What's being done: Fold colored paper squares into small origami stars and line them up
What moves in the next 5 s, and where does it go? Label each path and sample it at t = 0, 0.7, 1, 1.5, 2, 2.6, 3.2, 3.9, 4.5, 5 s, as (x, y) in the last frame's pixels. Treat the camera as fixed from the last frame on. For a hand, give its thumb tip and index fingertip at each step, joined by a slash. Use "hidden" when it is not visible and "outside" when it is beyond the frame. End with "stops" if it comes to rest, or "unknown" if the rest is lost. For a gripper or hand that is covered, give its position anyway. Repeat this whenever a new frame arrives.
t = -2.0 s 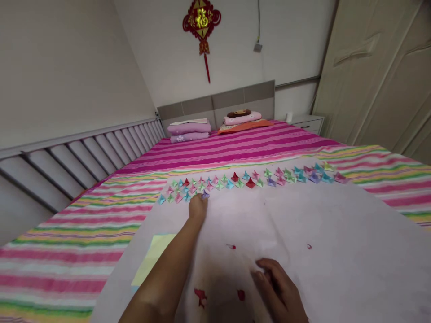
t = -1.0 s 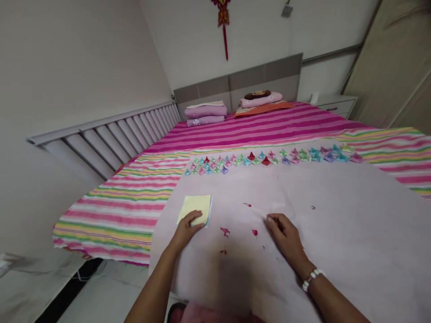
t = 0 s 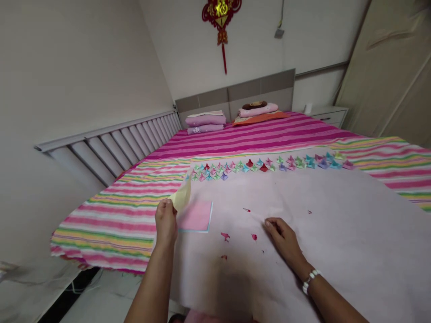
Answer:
yellow paper square: (181, 196) (264, 241) (291, 241) (288, 259) (278, 251) (282, 260) (280, 270) (282, 278) (287, 282) (293, 290)
left hand: (170, 199)/(175, 200) (230, 219)/(237, 216) (238, 227)/(239, 228) (250, 240)/(252, 244) (257, 245)/(257, 247) (262, 256)/(246, 228) (272, 255)/(271, 246) (281, 269)/(275, 263) (282, 272)/(279, 280) (281, 280)/(277, 279)
right hand: (266, 221)/(265, 223) (296, 245)/(275, 230) (299, 255)/(290, 239) (303, 261)/(299, 261) (313, 264)/(313, 244) (303, 263)/(306, 234) (294, 266)/(283, 260) (295, 271)/(291, 273) (298, 275)/(296, 282) (302, 285)/(299, 286)

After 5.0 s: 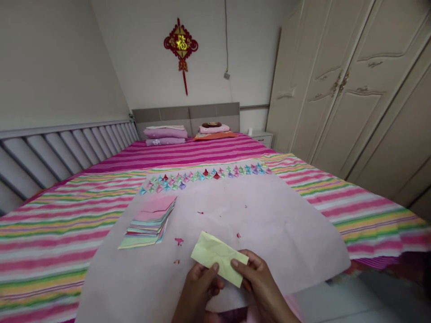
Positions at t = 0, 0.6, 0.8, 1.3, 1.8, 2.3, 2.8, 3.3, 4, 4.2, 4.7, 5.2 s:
yellow paper square: (220, 257) (226, 281) (227, 273) (221, 266) (219, 258) (219, 251) (220, 272) (219, 262) (213, 253) (211, 252) (211, 251) (212, 247)
left hand: (220, 261)/(219, 264) (224, 285)/(226, 272) (211, 262)/(214, 252) (214, 257)/(223, 259) (216, 263)/(221, 258) (215, 267)/(216, 264) (201, 267)/(211, 262) (217, 265)/(222, 255) (216, 263)/(218, 257) (215, 259)/(218, 256) (209, 255)/(214, 256) (217, 264)/(219, 255)
right hand: (232, 258)/(232, 262) (235, 255)/(230, 254) (236, 252)/(233, 253) (229, 265)/(224, 261) (230, 265)/(226, 261) (233, 261)/(229, 254) (232, 269)/(227, 249) (232, 262)/(232, 243) (228, 266)/(228, 247) (229, 266)/(228, 243) (228, 271)/(223, 264) (230, 260)/(232, 266)

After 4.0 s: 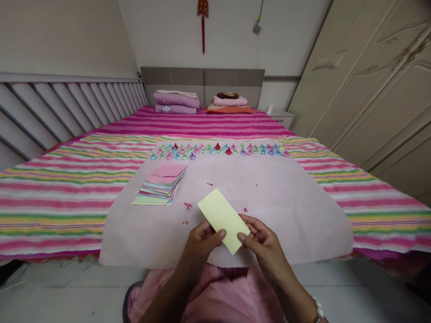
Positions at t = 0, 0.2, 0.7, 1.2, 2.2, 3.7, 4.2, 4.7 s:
yellow paper square: (224, 220) (221, 219) (221, 218) (222, 214) (232, 228) (232, 231) (231, 234) (226, 230)
left hand: (227, 229)/(227, 224) (225, 225)/(226, 223) (220, 221)/(223, 222) (227, 230)/(228, 222) (224, 227)/(223, 238) (224, 229)/(222, 230) (227, 233)/(224, 238) (224, 218)/(220, 227)
right hand: (239, 233)/(238, 216) (240, 233)/(239, 213) (237, 237)/(233, 231) (240, 228)/(240, 234) (233, 232)/(230, 229) (227, 234)/(227, 220) (226, 234)/(232, 238) (229, 236)/(231, 236)

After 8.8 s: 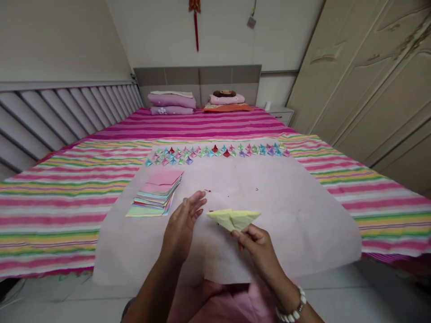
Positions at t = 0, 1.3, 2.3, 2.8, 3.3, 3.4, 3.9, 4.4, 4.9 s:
yellow paper square: (234, 220) (230, 227) (220, 229) (224, 236) (221, 238) (222, 237) (225, 239) (226, 235) (223, 222)
left hand: (189, 198)/(200, 193) (226, 221)/(230, 223) (218, 229)/(222, 233) (218, 232)/(225, 223) (216, 229)/(217, 220) (216, 229)/(219, 222) (221, 232)/(223, 222) (227, 256)/(227, 226) (221, 228)/(220, 238)
right hand: (233, 230)/(237, 242) (239, 232)/(232, 232) (222, 241)/(238, 205) (228, 230)/(226, 223) (230, 231)/(226, 232) (230, 231)/(223, 225) (234, 236)/(225, 230) (236, 227)/(230, 224) (227, 236)/(228, 238)

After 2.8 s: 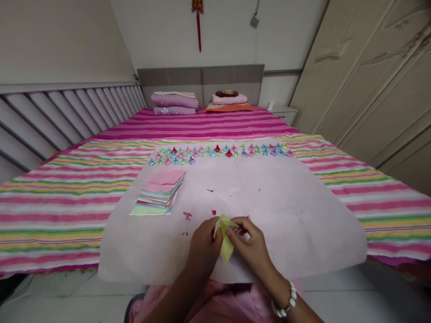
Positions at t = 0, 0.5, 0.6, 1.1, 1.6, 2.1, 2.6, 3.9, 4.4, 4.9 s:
yellow paper square: (226, 235) (223, 238) (224, 237) (227, 238) (228, 235) (226, 221) (222, 224) (221, 193) (222, 183) (223, 184)
left hand: (220, 231)/(227, 223) (218, 228)/(219, 219) (218, 229)/(221, 222) (223, 231)/(226, 221) (229, 256)/(229, 226) (223, 228)/(222, 237) (226, 229)/(227, 233) (222, 196)/(219, 205) (224, 185)/(223, 188) (224, 187)/(223, 184)
right hand: (230, 229)/(229, 223) (232, 230)/(228, 231) (232, 231)/(225, 224) (236, 236)/(228, 229) (238, 227)/(232, 224) (229, 235)/(230, 238) (224, 237)/(227, 245) (220, 202)/(223, 209) (222, 184)/(224, 187) (226, 186)/(227, 190)

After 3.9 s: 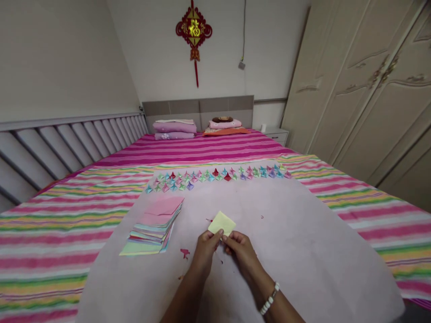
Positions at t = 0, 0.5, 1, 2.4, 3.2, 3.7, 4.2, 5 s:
yellow paper square: (222, 224) (222, 212) (223, 213) (223, 215) (226, 218) stops
left hand: (223, 228)/(221, 238) (224, 214)/(224, 217) (224, 217)/(224, 213) (223, 219)/(220, 214) (226, 221)/(216, 213) (227, 223)/(224, 222) stops
right hand: (221, 235)/(225, 244) (223, 214)/(225, 217) (227, 215)/(228, 219) (230, 219)/(230, 220) (227, 220)/(227, 218) (229, 220)/(229, 219) (230, 219)/(231, 207) (231, 218)/(231, 211)

